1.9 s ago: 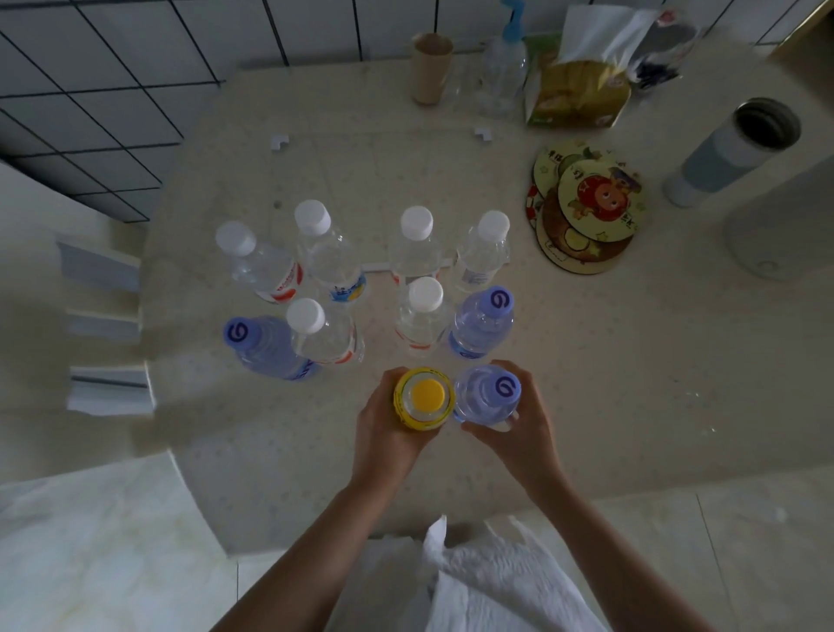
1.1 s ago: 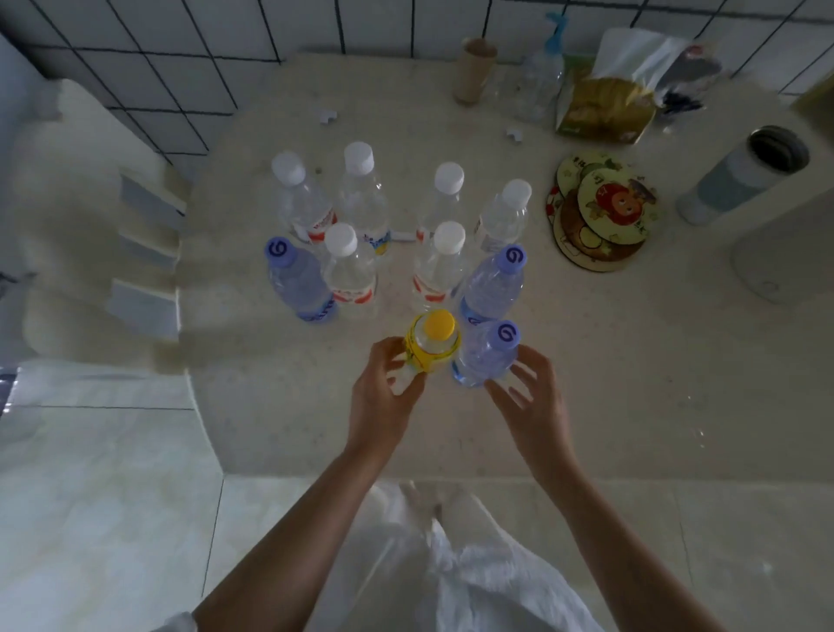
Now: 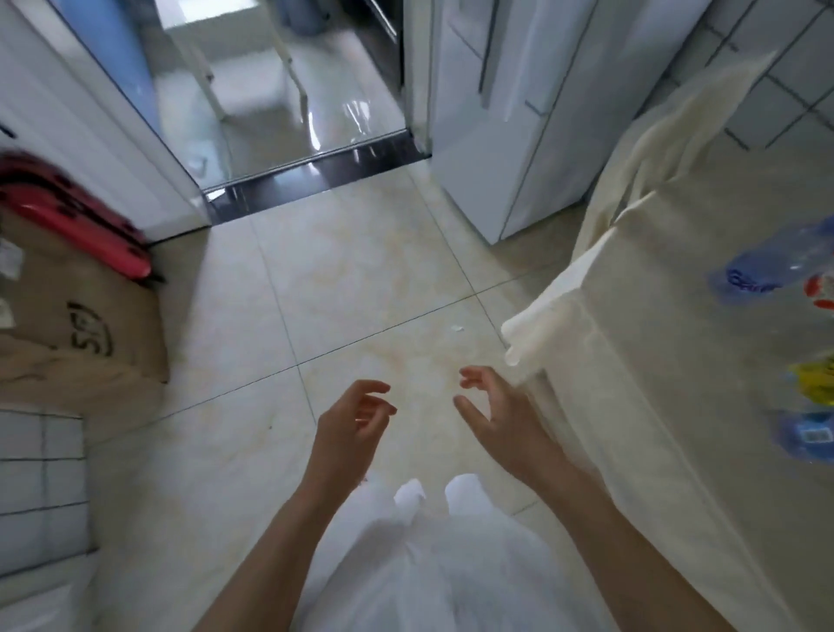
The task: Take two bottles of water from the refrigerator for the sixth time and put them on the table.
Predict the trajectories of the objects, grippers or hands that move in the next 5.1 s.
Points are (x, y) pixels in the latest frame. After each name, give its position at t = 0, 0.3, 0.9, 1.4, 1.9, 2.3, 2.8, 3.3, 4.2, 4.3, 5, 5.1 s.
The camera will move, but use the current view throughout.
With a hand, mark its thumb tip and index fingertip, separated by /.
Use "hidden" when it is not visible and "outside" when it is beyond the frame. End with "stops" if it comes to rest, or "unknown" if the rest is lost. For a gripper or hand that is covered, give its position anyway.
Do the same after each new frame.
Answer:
left hand: (381, 410)/(389, 395) (229, 373)/(233, 355) (222, 236)/(223, 221) (239, 93)/(242, 77) outside outside outside outside outside outside outside outside
right hand: (456, 396)/(460, 372) (283, 367)/(290, 340) (255, 225)/(264, 211) (281, 84)/(292, 78) outside outside outside outside outside outside outside outside

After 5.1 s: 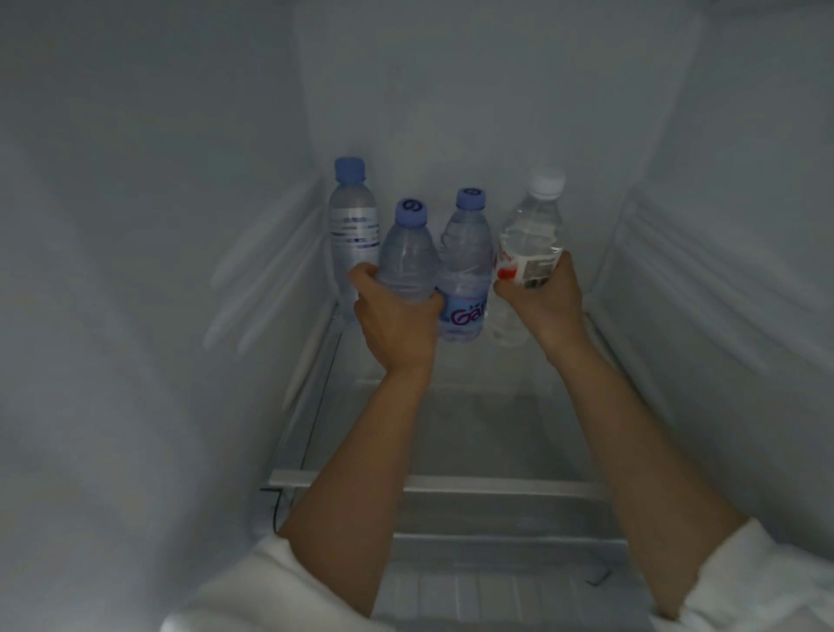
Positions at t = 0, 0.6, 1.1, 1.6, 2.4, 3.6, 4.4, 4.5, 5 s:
small blue water bottle with multicolored label: (408, 271) (377, 341) outside outside hidden hidden hidden hidden hidden
clear white-capped water bottle with red label: (526, 261) (583, 352) outside hidden hidden hidden hidden hidden hidden
left hand: (438, 287)/(382, 276) (437, 356)/(365, 333) outside/(382, 617) outside unknown
right hand: (496, 284)/(530, 262) (525, 370)/(544, 339) outside unknown

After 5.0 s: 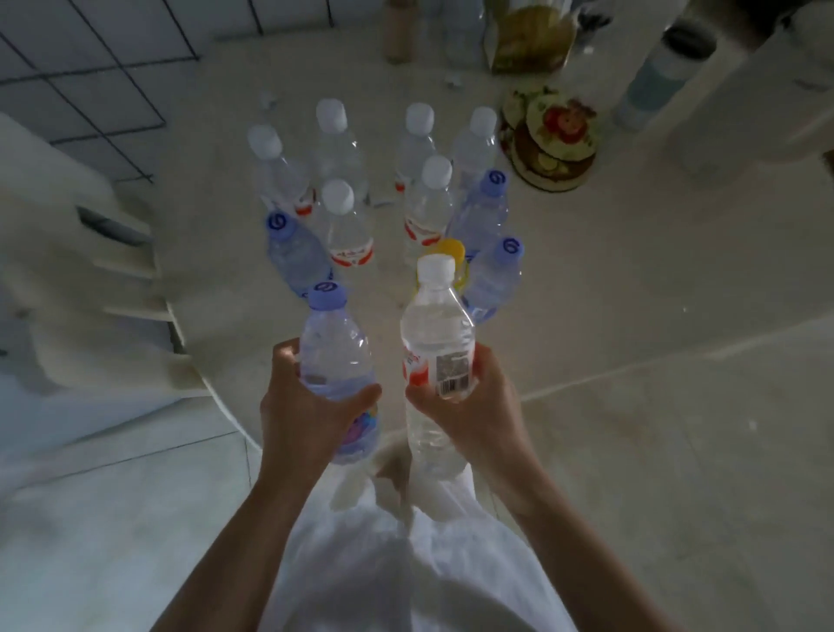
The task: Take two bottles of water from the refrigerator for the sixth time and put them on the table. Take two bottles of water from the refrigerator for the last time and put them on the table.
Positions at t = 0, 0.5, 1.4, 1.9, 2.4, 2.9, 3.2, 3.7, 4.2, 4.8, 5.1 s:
small blue water bottle with multicolored label: (339, 369) (296, 324) (306, 310) (303, 308) (308, 307) (308, 307) (308, 307) hidden hidden hidden hidden
clear white-capped water bottle with red label: (438, 362) (361, 300) (367, 289) (363, 282) (363, 282) (363, 282) (363, 282) hidden hidden hidden hidden
left hand: (374, 388)/(323, 358) (338, 333)/(281, 319) (340, 309)/(290, 291) (332, 319)/(304, 301) (312, 419)/(303, 399) outside outside outside outside outside outside
right hand: (408, 388)/(439, 354) (347, 346)/(367, 284) (339, 314)/(375, 267) (367, 329)/(394, 286) (379, 413)/(385, 373) outside outside outside outside outside outside

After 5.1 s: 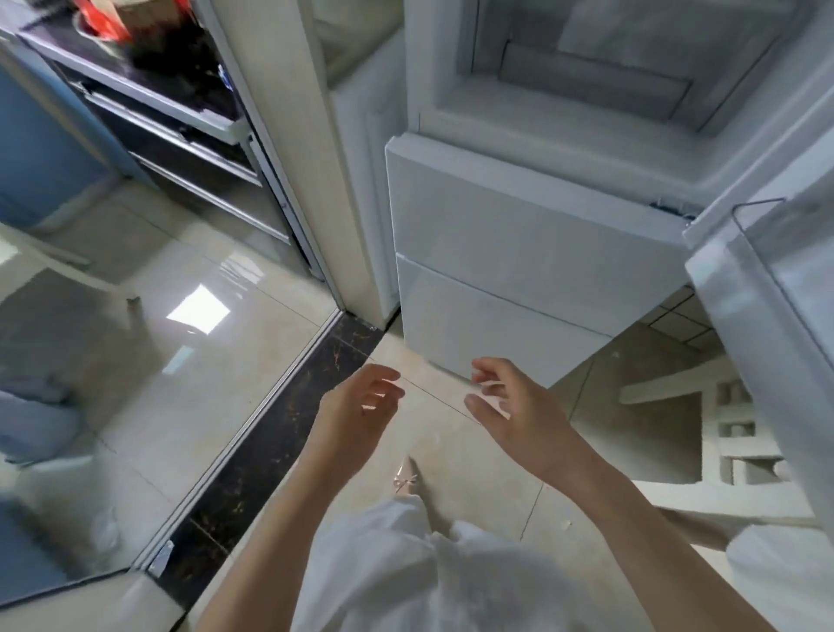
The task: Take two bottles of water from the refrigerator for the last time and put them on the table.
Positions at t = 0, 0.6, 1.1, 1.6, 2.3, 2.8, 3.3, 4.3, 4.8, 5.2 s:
slim clear water bottle with plain blue cap: hidden outside outside outside outside outside outside (499, 267) (500, 611) outside
small blue water bottle with blue label: hidden outside outside outside outside outside outside (553, 330) outside outside
left hand: (389, 400)/(400, 383) (493, 63)/(503, 51) outside outside outside outside outside (489, 238)/(505, 207) outside/(534, 624) outside
right hand: (466, 396)/(470, 364) (554, 52)/(565, 24) outside outside outside outside outside (496, 263)/(566, 294) outside outside

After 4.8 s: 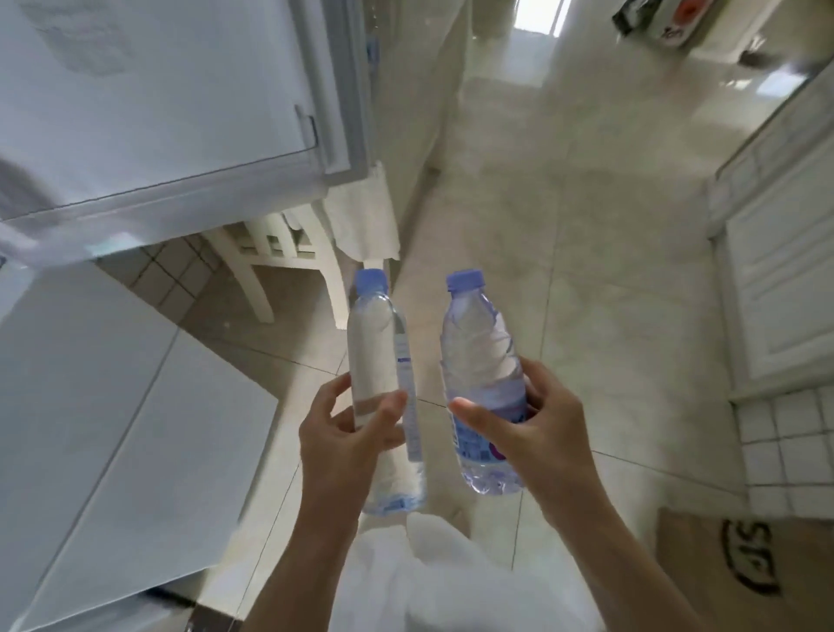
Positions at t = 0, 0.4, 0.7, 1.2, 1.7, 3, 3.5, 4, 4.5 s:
slim clear water bottle with plain blue cap: (383, 394) (527, 302) (523, 224) (514, 120) (505, 42) (377, 38) (389, 40) (390, 46) (388, 52)
small blue water bottle with blue label: (482, 384) (654, 293) (626, 186) (587, 67) outside outside outside outside outside
left hand: (403, 394)/(368, 368) (550, 299)/(500, 290) (542, 221)/(503, 221) (530, 120)/(498, 130) (521, 43)/(499, 52) (399, 43)/(373, 39) (400, 44)/(382, 39) (404, 51)/(383, 45) (403, 55)/(382, 59)
right hand: (452, 410)/(482, 359) (607, 323)/(620, 301) (595, 223)/(606, 215) (565, 105)/(572, 117) (543, 16)/(543, 37) (405, 32)/(395, 15) (404, 28)/(393, 12) (408, 38)/(398, 32) (414, 45)/(397, 35)

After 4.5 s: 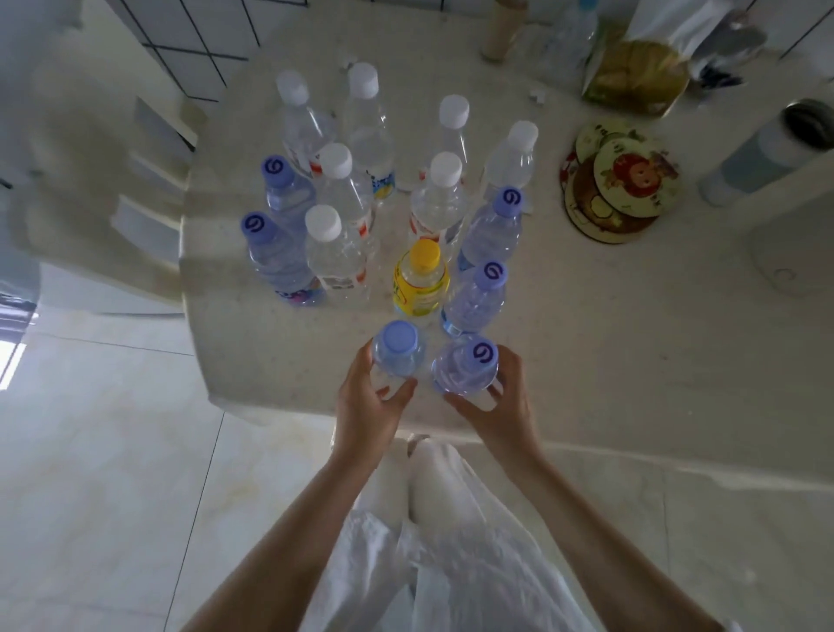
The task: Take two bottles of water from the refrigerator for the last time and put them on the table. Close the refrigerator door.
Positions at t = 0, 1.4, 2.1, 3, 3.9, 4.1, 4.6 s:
small blue water bottle with blue label: (465, 366) outside hidden hidden hidden hidden hidden
left hand: (412, 382)/(385, 341) outside outside unknown
right hand: (445, 400)/(482, 356) outside unknown

